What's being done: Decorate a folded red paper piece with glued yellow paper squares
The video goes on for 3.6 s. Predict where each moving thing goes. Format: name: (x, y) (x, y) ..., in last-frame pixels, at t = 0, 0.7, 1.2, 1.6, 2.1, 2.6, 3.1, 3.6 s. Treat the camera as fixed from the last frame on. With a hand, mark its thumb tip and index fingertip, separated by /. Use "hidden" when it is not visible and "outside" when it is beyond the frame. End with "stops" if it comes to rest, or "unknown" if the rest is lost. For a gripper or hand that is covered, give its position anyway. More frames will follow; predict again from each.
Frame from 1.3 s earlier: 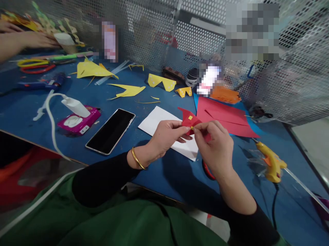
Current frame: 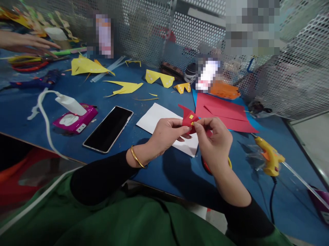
red paper glasses cutout: (196, 120) (198, 121) (200, 125) (200, 130) stops
left hand: (191, 129)/(195, 128) (190, 129)/(195, 129) (192, 129)/(194, 128) (193, 129)/(194, 129) (192, 127)/(190, 128) stops
right hand: (198, 124)/(197, 128) (197, 123)/(196, 128) (205, 121)/(204, 121) (202, 125)/(202, 119) stops

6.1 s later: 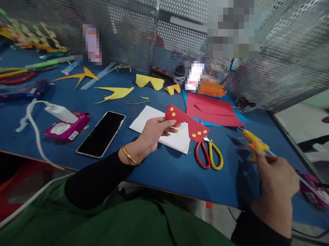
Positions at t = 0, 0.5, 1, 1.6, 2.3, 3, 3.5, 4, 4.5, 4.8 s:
yellow hot glue gun: (257, 143) (260, 143) (265, 143) (209, 138) (203, 140) stops
left hand: (177, 120)/(176, 122) (178, 121)/(178, 123) (177, 121)/(177, 123) (179, 122)/(179, 124) (179, 125)/(181, 124) stops

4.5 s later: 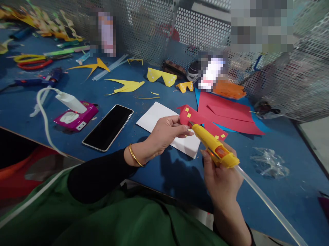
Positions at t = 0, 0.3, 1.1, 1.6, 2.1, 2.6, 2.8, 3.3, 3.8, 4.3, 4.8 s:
yellow hot glue gun: (215, 147) (215, 146) (215, 147) (216, 147) (216, 147) (218, 148) (217, 147) (220, 149) (219, 146) (254, 147) (287, 152)
right hand: (203, 151)/(210, 141) (203, 151)/(209, 142) (203, 152)/(209, 141) (203, 151)/(209, 142) (203, 152)/(211, 142) (205, 152)/(210, 144) (204, 151)/(209, 144) (205, 153)/(209, 146) (206, 150)/(212, 143) (229, 152)/(224, 158) (267, 154)/(269, 157)

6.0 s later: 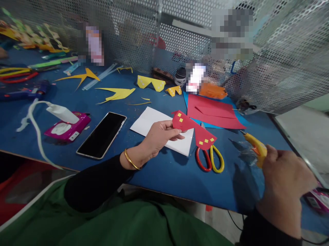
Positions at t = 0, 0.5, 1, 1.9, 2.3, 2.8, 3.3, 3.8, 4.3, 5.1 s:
red paper glasses cutout: (194, 126) (195, 133) (195, 133) (197, 134) (196, 135) (196, 135) (198, 135) (197, 133) (179, 103) (182, 107)
small yellow paper square: (181, 120) (186, 126) (187, 127) (186, 127) (187, 129) (188, 130) (187, 128) (186, 126) (164, 101) (168, 106)
left hand: (183, 130)/(185, 128) (187, 136)/(190, 134) (187, 138)/(189, 138) (188, 138)/(191, 135) (187, 140)/(190, 138) (188, 140)/(191, 138) (187, 139)/(189, 138) (187, 137)/(188, 136) (170, 110)/(170, 109) (173, 114)/(174, 114)
right hand: (269, 145)/(261, 150) (189, 129)/(195, 129) (193, 124)/(196, 135) (194, 128)/(196, 126) (193, 127)/(193, 133) (193, 130)/(193, 135) (202, 123)/(198, 129) (198, 126)/(195, 130) (200, 122)/(199, 122) (180, 136)/(180, 136)

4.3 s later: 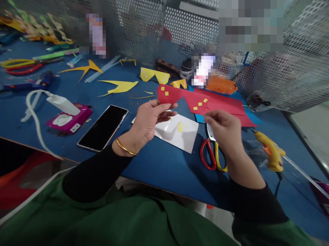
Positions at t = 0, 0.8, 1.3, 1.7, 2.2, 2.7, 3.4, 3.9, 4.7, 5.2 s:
red paper glasses cutout: (184, 95) (187, 100) (187, 101) (187, 101) (185, 99) (183, 98) (186, 103) (185, 102) (183, 104) (182, 106)
small yellow paper square: (167, 93) (171, 98) (172, 99) (171, 99) (169, 97) (167, 96) (171, 101) (169, 99) (169, 102) (169, 106)
small yellow paper square: hidden hidden hidden hidden hidden hidden hidden hidden (193, 124) (185, 132)
left hand: (173, 103)/(173, 102) (176, 107)/(177, 108) (176, 108)/(179, 107) (176, 108)/(178, 109) (174, 107)/(175, 107) (173, 106)/(174, 106) (176, 109)/(177, 110) (175, 108)/(176, 109) (174, 111)/(175, 111) (173, 113)/(175, 113)
right hand: (205, 117)/(204, 117) (183, 132)/(183, 132) (184, 131)/(186, 132) (186, 130)/(187, 130) (191, 131)/(190, 132) (189, 126)/(188, 126) (185, 128)/(185, 129) (187, 128)/(186, 130) (196, 130)/(191, 129) (192, 147)/(182, 141)

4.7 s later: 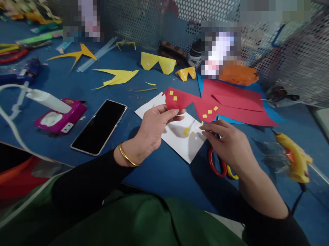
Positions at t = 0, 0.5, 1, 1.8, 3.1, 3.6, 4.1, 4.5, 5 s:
red paper glasses cutout: (193, 100) (192, 103) (192, 103) (192, 104) (210, 114) stops
small yellow paper square: (175, 98) (175, 102) (175, 103) (175, 103) (194, 110) stops
small yellow paper square: (202, 124) (192, 132) (187, 132) (197, 132) (197, 119) stops
left hand: (182, 109)/(182, 108) (180, 111)/(182, 111) (181, 112)/(183, 111) (181, 111)/(182, 112) (196, 123)/(197, 125) (193, 125)/(198, 127) (194, 126)/(198, 128) (198, 125)/(199, 126) (196, 126)/(196, 126)
right hand: (206, 131)/(199, 129) (200, 151)/(189, 143) (190, 134)/(191, 135) (199, 132)/(197, 135) (198, 128)/(192, 127) (200, 130)/(191, 127) (199, 128)/(192, 127) (203, 130)/(202, 122) (193, 138)/(195, 124)

